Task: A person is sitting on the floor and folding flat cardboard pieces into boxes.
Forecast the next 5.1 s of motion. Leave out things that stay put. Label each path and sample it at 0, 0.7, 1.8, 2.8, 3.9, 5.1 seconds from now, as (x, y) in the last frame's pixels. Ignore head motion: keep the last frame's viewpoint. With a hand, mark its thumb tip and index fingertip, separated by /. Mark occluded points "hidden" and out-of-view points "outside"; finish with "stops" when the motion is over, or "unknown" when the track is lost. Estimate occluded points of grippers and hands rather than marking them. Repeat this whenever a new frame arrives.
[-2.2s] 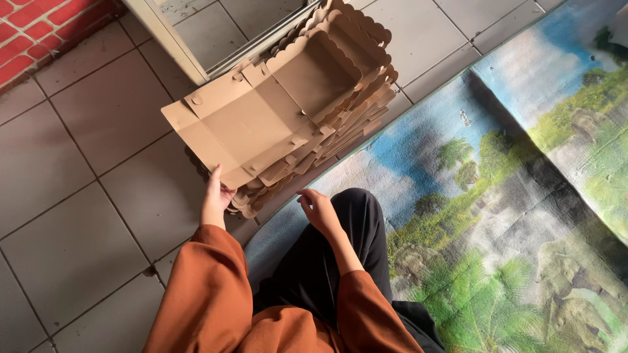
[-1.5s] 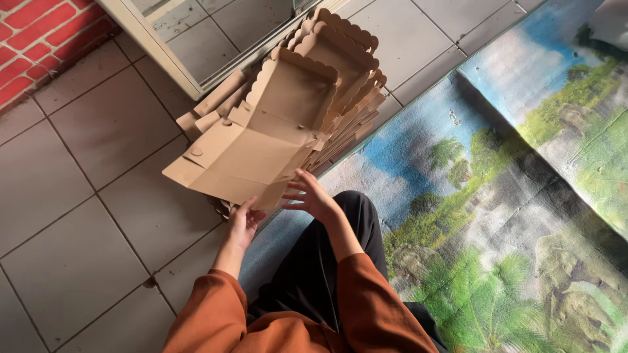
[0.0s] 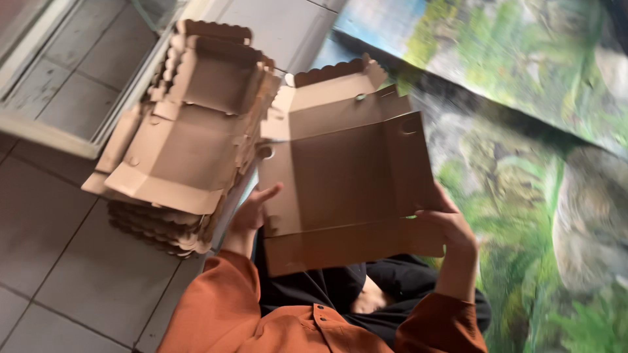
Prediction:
brown cardboard box blank with scalloped lid: (343, 162) (400, 166) (407, 163) (407, 163) (410, 149) (409, 150)
left hand: (244, 185)/(255, 174) (353, 189)/(346, 186) (348, 194)/(345, 190) (349, 225)/(351, 222) (358, 215)/(364, 206) (355, 218)/(363, 205)
right hand: (420, 217)/(424, 180) (427, 228)/(441, 216) (351, 228)/(355, 217) (368, 242)/(369, 222) (370, 235)/(367, 210) (403, 243)/(410, 217)

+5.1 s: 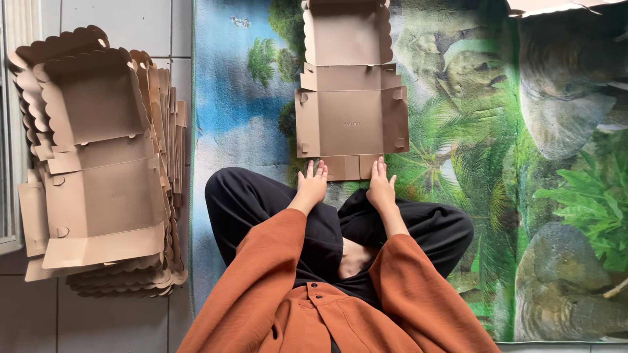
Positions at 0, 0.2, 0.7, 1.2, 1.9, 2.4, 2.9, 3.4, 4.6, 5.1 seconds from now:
brown cardboard box blank with scalloped lid: (349, 90) (352, 88) (359, 92) (360, 93) (354, 111) stops
left hand: (320, 185)/(325, 168) (322, 187)/(326, 167) (322, 182)/(327, 165) (332, 193)/(329, 164) (325, 180)/(327, 173) (336, 175)/(333, 162) (352, 196)/(360, 179) (352, 199)/(360, 179) (351, 196)/(359, 178) (358, 199)/(360, 176)
right hand: (377, 192)/(376, 162) (385, 188)/(376, 164) (375, 188)/(375, 172) (373, 188)/(372, 164) (379, 166)/(387, 165) (375, 162)/(388, 166) (382, 165)/(391, 160) (375, 189)/(378, 163) (362, 195)/(362, 174) (377, 198)/(388, 175)

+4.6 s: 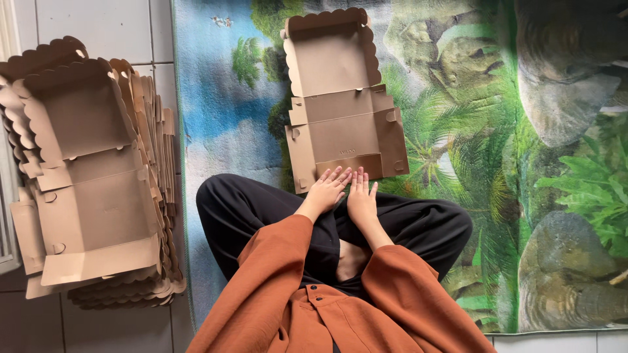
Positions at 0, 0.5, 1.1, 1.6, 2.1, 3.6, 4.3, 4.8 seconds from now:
brown cardboard box blank with scalloped lid: (339, 106) (341, 104) (339, 102) (336, 103) (330, 105) (298, 123) stops
left hand: (344, 194)/(352, 176) (352, 196)/(353, 173) (348, 197)/(352, 174) (330, 160)/(333, 152) (296, 154)/(289, 158) (326, 169)/(329, 176) (332, 179)/(330, 154) (335, 177)/(332, 153)
right hand: (355, 194)/(355, 172) (371, 196)/(381, 172) (369, 191)/(376, 161) (371, 174)/(378, 155) (347, 168)/(351, 165) (360, 182)/(351, 169) (357, 154)/(367, 156) (357, 191)/(349, 164)

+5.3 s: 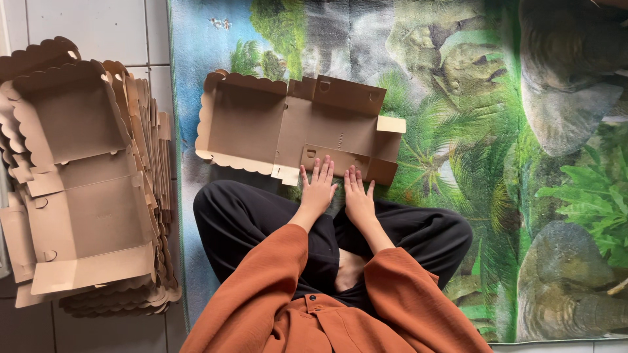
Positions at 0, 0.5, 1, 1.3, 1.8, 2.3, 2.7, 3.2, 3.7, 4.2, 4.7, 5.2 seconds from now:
brown cardboard box blank with scalloped lid: (300, 128) (301, 129) (300, 129) (301, 129) (308, 129) (347, 141) (347, 137) (347, 135) (347, 135) (351, 134) (371, 136) (366, 137)
left hand: (337, 186)/(333, 162) (336, 194)/(344, 171) (334, 193)/(330, 171) (323, 189)/(318, 170) (330, 194)/(331, 174) (309, 191)/(318, 187) (311, 199)/(314, 176) (322, 193)/(330, 171) (326, 193)/(334, 169) (319, 197)/(326, 176) (302, 202)/(299, 182) (293, 200)/(289, 185)
right hand: (354, 202)/(346, 172) (347, 197)/(346, 172) (346, 199)/(346, 171) (350, 202)/(347, 172) (360, 200)/(355, 169) (376, 197)/(378, 183) (344, 202)/(333, 180) (343, 200)/(332, 169) (342, 198)/(337, 173) (347, 197)/(345, 171) (345, 213)/(344, 192) (329, 208)/(324, 187)

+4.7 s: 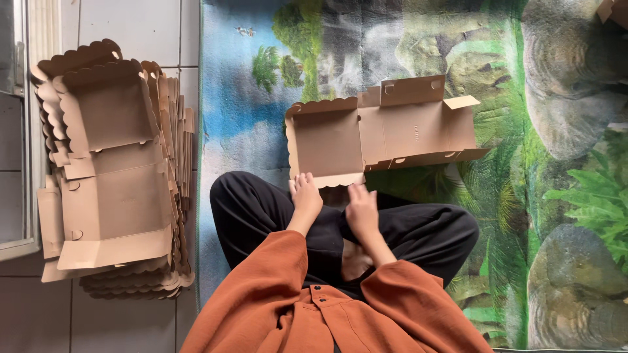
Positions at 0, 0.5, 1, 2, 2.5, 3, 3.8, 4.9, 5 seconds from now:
brown cardboard box blank with scalloped lid: (380, 132) (375, 132) (372, 126) (385, 129) (387, 129) (386, 129) (388, 129) (338, 89) (339, 89)
left hand: (313, 194)/(310, 175) (304, 191)/(300, 177) (299, 177)/(297, 172) (312, 177)/(313, 176) (343, 194)/(341, 170) (339, 189)/(330, 170) (311, 161)/(300, 154) (305, 171)/(300, 160) (304, 171)/(295, 160)
right hand: (353, 205)/(353, 184) (338, 200)/(334, 179) (334, 183)/(334, 168) (341, 167)/(352, 156) (346, 193)/(344, 167) (370, 190)/(362, 162) (348, 170)/(360, 179) (382, 177)/(379, 167) (379, 180)/(375, 168)

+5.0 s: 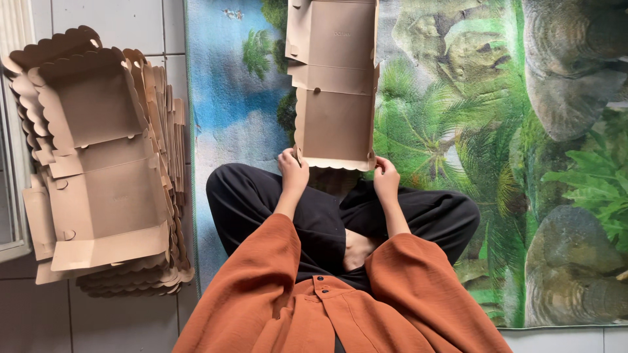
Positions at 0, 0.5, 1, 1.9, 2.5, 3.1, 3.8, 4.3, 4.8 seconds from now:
left hand: (302, 163)/(293, 152) (315, 183)/(311, 167) (312, 172)/(311, 161) (319, 168)/(316, 166) (348, 187)/(352, 163) (351, 189)/(352, 163) (342, 185)/(334, 160) (337, 183)/(326, 160) (330, 180)/(326, 160)
right hand: (379, 169)/(375, 157) (365, 181)/(358, 168) (358, 177)/(359, 165) (363, 164)/(369, 165) (358, 158)/(370, 160) (363, 189)/(358, 159) stops

